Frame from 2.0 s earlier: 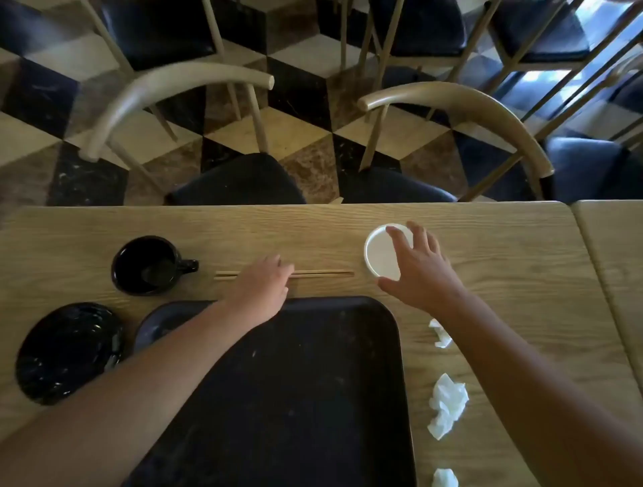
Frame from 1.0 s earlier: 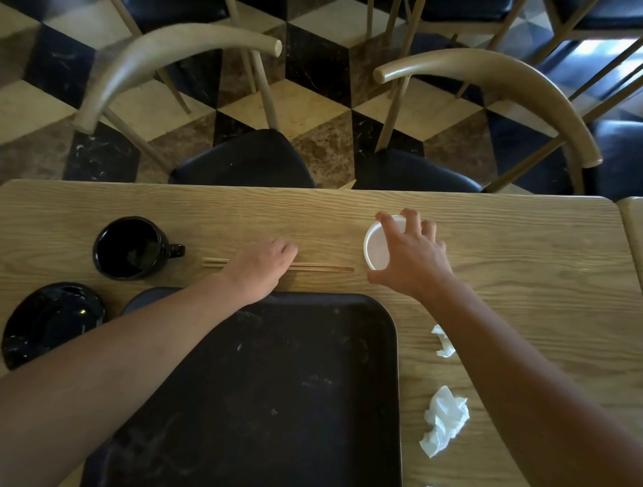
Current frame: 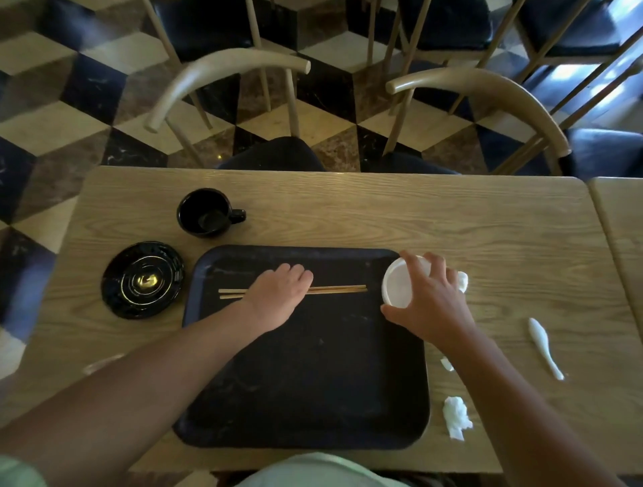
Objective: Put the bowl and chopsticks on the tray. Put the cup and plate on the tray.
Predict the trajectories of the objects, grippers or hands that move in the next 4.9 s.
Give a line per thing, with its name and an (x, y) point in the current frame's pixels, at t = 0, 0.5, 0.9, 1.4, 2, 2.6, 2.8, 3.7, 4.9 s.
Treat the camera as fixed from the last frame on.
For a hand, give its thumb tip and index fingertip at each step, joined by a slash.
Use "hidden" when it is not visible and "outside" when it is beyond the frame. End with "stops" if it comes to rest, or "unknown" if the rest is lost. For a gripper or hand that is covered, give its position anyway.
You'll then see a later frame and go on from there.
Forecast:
white bowl: (410, 284) (382, 313) (381, 297) (384, 291) (386, 282) stops
pair of wooden chopsticks: (292, 291) (289, 289) (294, 265) (298, 262) stops
left hand: (292, 296)/(306, 278) (284, 296)/(302, 277) (284, 278)/(300, 259) (279, 282)/(298, 263) (282, 273)/(297, 260) (282, 282)/(297, 258) (283, 285)/(290, 263) (146, 389)/(142, 396) (109, 291)/(105, 290)
right hand: (380, 311)/(403, 252) (353, 337)/(378, 279) (354, 321)/(377, 266) (358, 313)/(381, 258) (360, 307)/(380, 251) (353, 300)/(383, 248) (351, 302)/(381, 244) (325, 347)/(326, 338) (228, 216)/(233, 223)

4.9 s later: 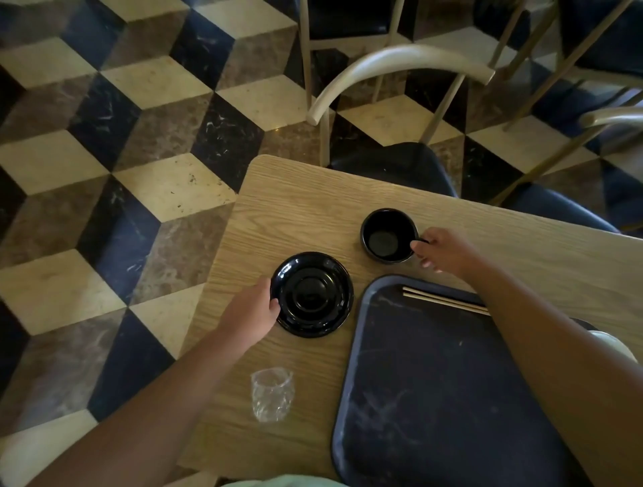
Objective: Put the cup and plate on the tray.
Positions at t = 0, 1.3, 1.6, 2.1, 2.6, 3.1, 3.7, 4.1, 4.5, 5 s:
black cup: (389, 235) (482, 300) (489, 322) (445, 337) (414, 345) stops
black saucer: (311, 294) (385, 337) (405, 345) (402, 343) (406, 350) stops
left hand: (274, 298)/(269, 295) (352, 357)/(348, 352) (377, 369)/(375, 363) (377, 368)/(376, 363) (380, 374)/(385, 379) (378, 373)/(381, 377) (370, 365)/(369, 367) (371, 365)/(369, 367) (365, 368)/(362, 359) (363, 456)/(360, 445)
right hand: (410, 244)/(415, 253) (506, 321)/(498, 337) (515, 345)/(508, 360) (475, 361)/(472, 376) (445, 365)/(444, 377) (439, 362)/(445, 376) (442, 357)/(448, 367) (441, 352)/(455, 366) (466, 356)/(467, 353) outside

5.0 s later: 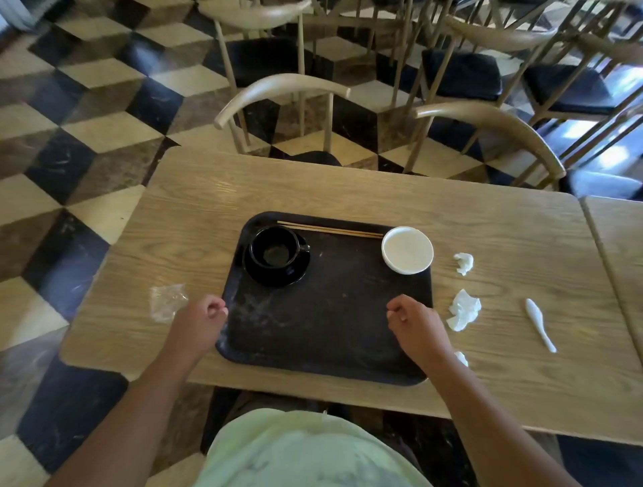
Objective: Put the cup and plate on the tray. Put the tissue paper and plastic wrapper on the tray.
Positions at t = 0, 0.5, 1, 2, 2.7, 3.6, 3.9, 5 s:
clear plastic wrapper: (168, 302) (168, 302) (176, 300) (245, 294) (251, 298) (254, 301) (253, 308) (252, 310)
small crumpled tissue: (464, 263) (464, 263) (464, 263) (464, 263) (464, 260) (454, 270) (419, 294) (401, 287)
large crumpled tissue: (463, 309) (463, 309) (463, 309) (461, 302) (461, 277) (445, 284) (413, 308) (404, 312)
balled-up tissue: (461, 358) (461, 358) (448, 365) (444, 323) hidden (437, 305) (430, 316) (401, 360)
left hand: (224, 311)/(225, 308) (186, 315)/(169, 291) (189, 316)/(173, 294) (256, 305)/(235, 272) (261, 308)/(240, 274) (262, 310)/(242, 276) (262, 319)/(242, 286) (261, 336)/(232, 292)
right hand: (393, 311)/(389, 309) (451, 379)/(460, 352) (438, 369)/(443, 359) (443, 330)/(445, 300) (459, 286)/(464, 254) (439, 293)/(449, 265) (409, 320)/(415, 285) (393, 360)/(410, 314)

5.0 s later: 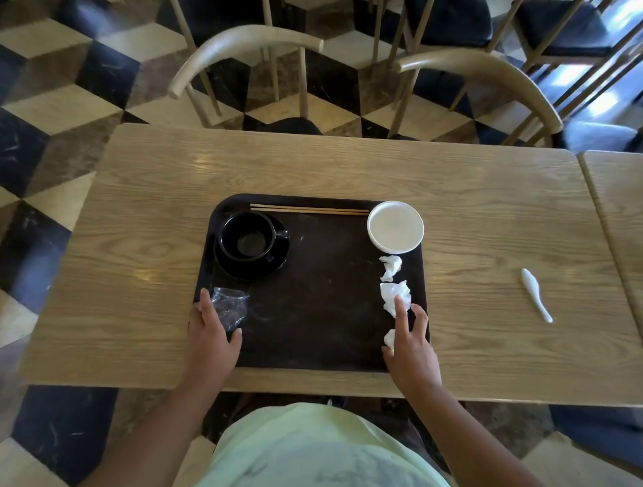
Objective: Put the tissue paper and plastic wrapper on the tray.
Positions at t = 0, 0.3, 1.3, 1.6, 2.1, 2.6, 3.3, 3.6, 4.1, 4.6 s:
large crumpled tissue: (395, 297) (395, 297) (389, 296) (401, 294) (462, 286) (471, 281) (501, 321) (517, 318) (522, 312) (541, 295)
left hand: (241, 334)/(204, 291) (244, 344)/(201, 308) (369, 290)/(361, 262) (373, 287)/(362, 258) (374, 283)/(358, 256) stops
right hand: (385, 347)/(401, 297) (383, 349)/(405, 302) (386, 313)/(397, 291) (404, 303)/(404, 293) (464, 294)/(469, 279) (469, 288)/(471, 281) (507, 325)/(500, 324) (528, 328)/(514, 322) (533, 324)/(523, 313) (551, 305)/(538, 297)

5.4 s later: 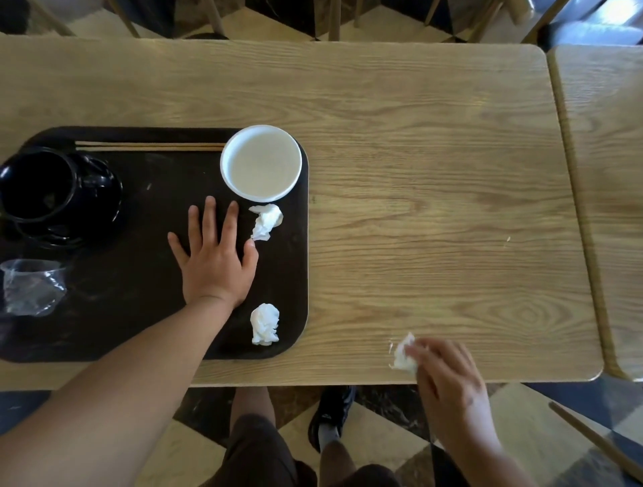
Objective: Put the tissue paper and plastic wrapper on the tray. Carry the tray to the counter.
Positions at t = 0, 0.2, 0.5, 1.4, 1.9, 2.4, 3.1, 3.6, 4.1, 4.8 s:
large crumpled tissue: (406, 353) (397, 291) (377, 393) (467, 260) (393, 376) (299, 296) (263, 268) (272, 272) stops
left hand: (247, 241)/(230, 206) (246, 241)/(229, 206) (246, 242)/(229, 207) (245, 242)/(229, 207) (246, 242)/(230, 207) (228, 278)/(225, 232) (177, 306)/(173, 252) (106, 276)/(127, 251) outside (19, 229)/(12, 244)
right hand: (423, 359)/(408, 350) (415, 292)/(400, 287) (380, 389)/(376, 397) (483, 276)/(473, 261) (406, 378)/(393, 375) (322, 303)/(303, 299) (278, 284)/(266, 270) (277, 273)/(274, 255) (317, 253)/(332, 235) (298, 226)/(309, 237)

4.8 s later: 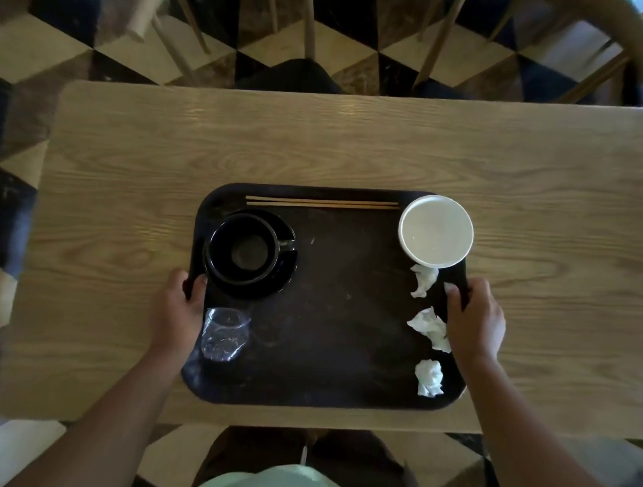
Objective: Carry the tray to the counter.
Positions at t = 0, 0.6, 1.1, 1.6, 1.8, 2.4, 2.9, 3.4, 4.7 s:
white bowl: (436, 232) (471, 207) (614, 71) outside (452, 45) outside outside outside hidden
pair of wooden chopsticks: (323, 203) (329, 178) (349, 52) (271, 31) (146, 118) outside outside outside hidden
black cup: (243, 249) (229, 229) (157, 134) (23, 175) outside outside outside outside outside
black saucer: (251, 259) (240, 243) (189, 181) (93, 224) (5, 336) outside outside outside outside
clear plastic wrapper: (225, 334) (207, 342) (129, 367) (62, 471) outside outside outside outside outside
small crumpled tissue: (424, 280) (459, 271) (595, 204) (610, 176) (492, 217) outside outside outside hidden
large crumpled tissue: (430, 328) (471, 333) (631, 318) outside (581, 341) outside outside outside hidden
balled-up tissue: (429, 378) (470, 400) (640, 445) outside outside outside outside outside outside
dark rectangular tray: (327, 294) (337, 295) (373, 282) (346, 321) (267, 397) outside outside outside outside
left hand: (201, 278)/(195, 291) (178, 263)/(168, 290) (75, 210)/(80, 260) outside outside outside outside outside unknown
right hand: (453, 286)/(463, 296) (499, 277)/(510, 295) outside outside (547, 180)/(579, 212) outside outside outside outside

